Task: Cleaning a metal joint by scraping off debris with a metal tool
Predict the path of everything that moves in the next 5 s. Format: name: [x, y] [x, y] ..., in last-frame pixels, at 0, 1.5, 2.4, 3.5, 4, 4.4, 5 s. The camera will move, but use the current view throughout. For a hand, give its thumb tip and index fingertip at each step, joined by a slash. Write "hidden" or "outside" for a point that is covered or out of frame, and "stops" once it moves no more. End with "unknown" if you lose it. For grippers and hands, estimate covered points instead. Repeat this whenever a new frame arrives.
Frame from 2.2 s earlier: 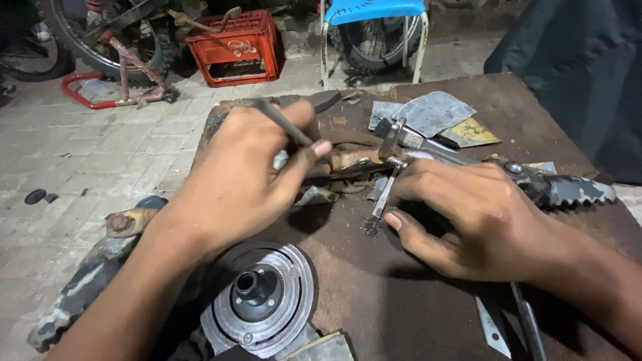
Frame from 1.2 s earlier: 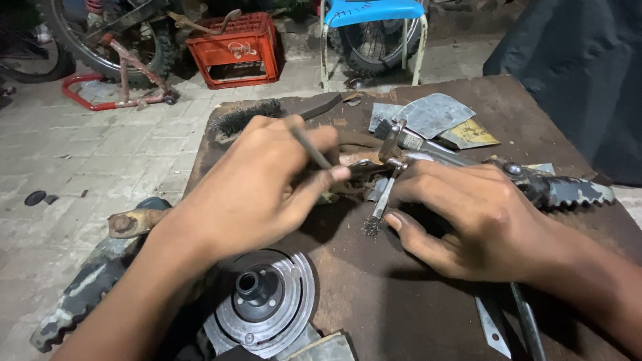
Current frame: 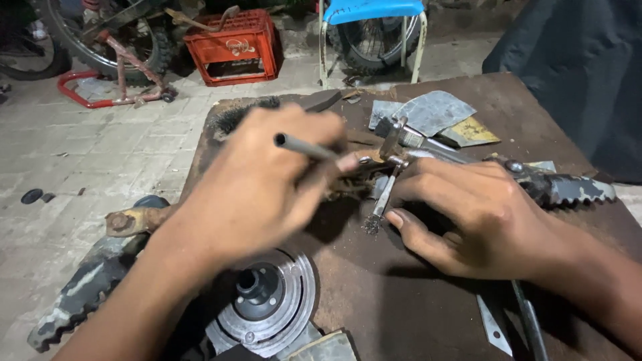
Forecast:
thin metal-handled wire brush: [316, 151] [323, 158] [337, 173] [322, 160] [304, 143] [327, 159] [320, 148]
left hand: [350, 154]/[327, 173] [327, 162]/[334, 154] [353, 182]/[336, 194] [331, 157]/[328, 172] [318, 160]/[319, 165] [343, 158]/[340, 166] [342, 158]/[325, 156]

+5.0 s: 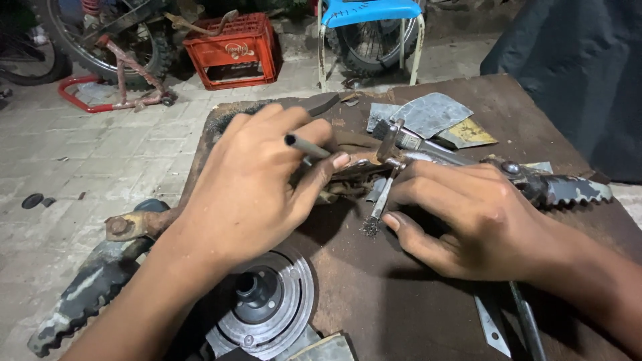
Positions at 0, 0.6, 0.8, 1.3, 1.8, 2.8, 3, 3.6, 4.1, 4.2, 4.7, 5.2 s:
thin metal-handled wire brush: [316, 151] [305, 136] [296, 133] [314, 143] [370, 146] [371, 152] [371, 149] [386, 133] [392, 140] [394, 152] [390, 176] [398, 180]
left hand: [338, 161]/[321, 159] [352, 154]/[348, 154] [357, 155]/[358, 149] [364, 164]/[369, 163] [344, 213]/[373, 159] [373, 211]/[377, 149] [373, 214]/[368, 151] [376, 213]/[366, 138] [379, 214]/[354, 163] [379, 216]/[356, 166] [383, 212]/[353, 170] [382, 207]/[351, 167]
right hand: [383, 217]/[394, 207] [386, 216]/[387, 202] [385, 215]/[392, 195] [395, 202]/[441, 150] [435, 189]/[458, 163] [405, 236]/[426, 210] [408, 238]/[431, 210] [415, 231]/[434, 211] [417, 244]/[435, 228] [414, 245]/[440, 237] [411, 238]/[468, 259] [418, 234]/[464, 229]

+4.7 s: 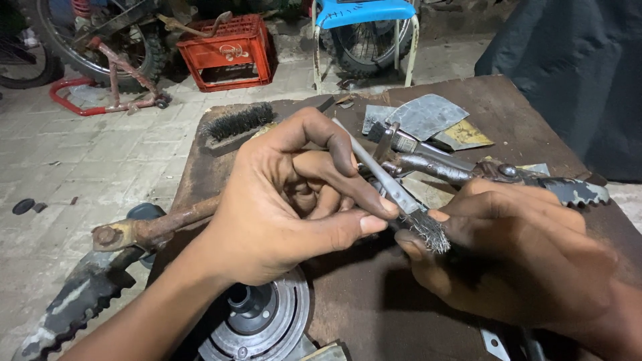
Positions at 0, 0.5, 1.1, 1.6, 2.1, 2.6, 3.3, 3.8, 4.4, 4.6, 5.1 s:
thin metal-handled wire brush: [386, 180] [395, 186] [400, 188] [413, 163] [364, 122] [513, 206] [459, 186] [501, 187] [461, 231] [436, 241] [466, 199]
left hand: [380, 221]/[348, 177] [379, 215]/[346, 175] [377, 216]/[345, 177] [363, 182]/[350, 153] [355, 164]/[348, 169] [383, 234]/[376, 202] [338, 184]/[340, 166] [321, 187]/[338, 171] [311, 183]/[345, 161] [303, 193]/[342, 164] [330, 181]/[342, 167]
right hand: [408, 244]/[467, 264] [415, 241]/[462, 236] [424, 234]/[470, 222] [459, 215]/[465, 181] [480, 129]/[576, 62] [463, 145]/[469, 184] [428, 151]/[405, 148] [434, 147]/[405, 141] [418, 181]/[388, 167] [376, 206]/[378, 181] [424, 170]/[434, 159]

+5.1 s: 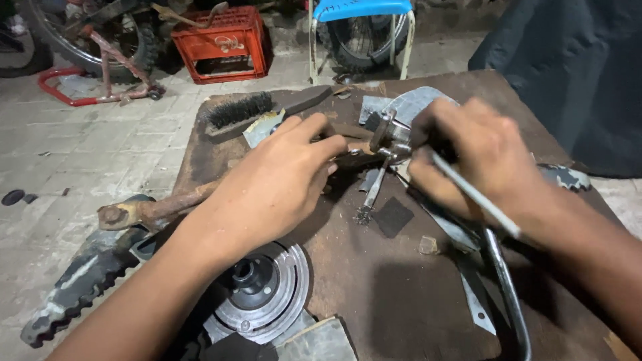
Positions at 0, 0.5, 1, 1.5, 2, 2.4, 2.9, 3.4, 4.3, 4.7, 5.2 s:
thin metal-handled wire brush: [456, 180] [476, 180] [448, 202] [459, 212] [443, 205] [431, 209] [442, 214] [443, 210] [436, 223] [435, 220] [429, 212]
left hand: [328, 163]/[340, 151] [328, 164]/[340, 147] [331, 166]/[341, 151] [329, 167]/[341, 151] [334, 170]/[340, 156] [336, 171]/[340, 156] [334, 175]/[342, 154] [339, 178]/[340, 153] [344, 181]/[341, 151] [343, 181]/[341, 152] [336, 180]/[333, 157]
right hand: [418, 154]/[427, 143] [432, 168]/[421, 167] [416, 179]/[412, 197] [424, 190]/[422, 208] [412, 179]/[397, 191] [404, 191]/[409, 195] [412, 183]/[394, 192] [411, 185]/[420, 209] [406, 204]/[408, 215] [382, 199]/[399, 206] [385, 192]/[390, 193]

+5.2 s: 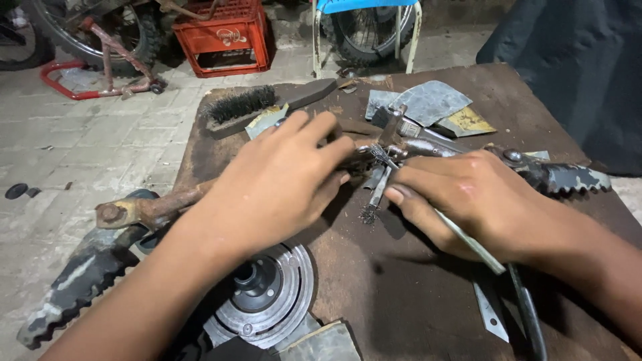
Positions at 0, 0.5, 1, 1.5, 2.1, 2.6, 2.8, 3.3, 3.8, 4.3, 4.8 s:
thin metal-handled wire brush: [439, 215] [442, 231] [446, 226] [437, 227] [447, 241] [418, 230] [412, 220] [406, 219] [415, 230] [487, 168] [458, 212]
left hand: [341, 179]/[338, 155] [322, 171]/[338, 160] [343, 175]/[358, 142] [341, 161]/[341, 154] [330, 155]/[307, 155] [328, 152]/[310, 158] [329, 152]/[313, 156] [331, 152]/[315, 157] [323, 158]/[316, 155] [278, 170]/[332, 132] [307, 174]/[300, 147]
right hand: [392, 192]/[399, 194] [400, 227]/[388, 210] [405, 212]/[387, 195] [392, 231]/[392, 183] [414, 211]/[428, 225] [381, 215]/[384, 212] [381, 214]/[376, 207] [382, 215]/[376, 203] [391, 217]/[395, 210] [458, 150]/[465, 153] [429, 212]/[414, 174]

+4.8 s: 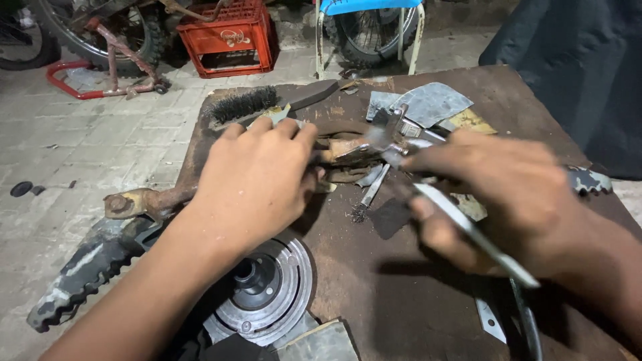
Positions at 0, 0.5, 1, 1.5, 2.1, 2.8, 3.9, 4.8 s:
thin metal-handled wire brush: [453, 213] [411, 207] [451, 208] [437, 219] [419, 197] [398, 166] [446, 152] [340, 65]
left hand: [306, 174]/[300, 147] [325, 175]/[306, 149] [339, 178]/[318, 151] [339, 179]/[319, 153] [306, 184]/[319, 146] [343, 174]/[324, 58] [384, 165]/[381, 122] [372, 94]/[364, 90]
right hand: [425, 211]/[411, 174] [388, 202]/[382, 191] [431, 186]/[432, 198] [412, 200]/[413, 206] [401, 195]/[378, 168] [351, 151]/[377, 179] [387, 140]/[405, 157] [414, 127]/[419, 99]

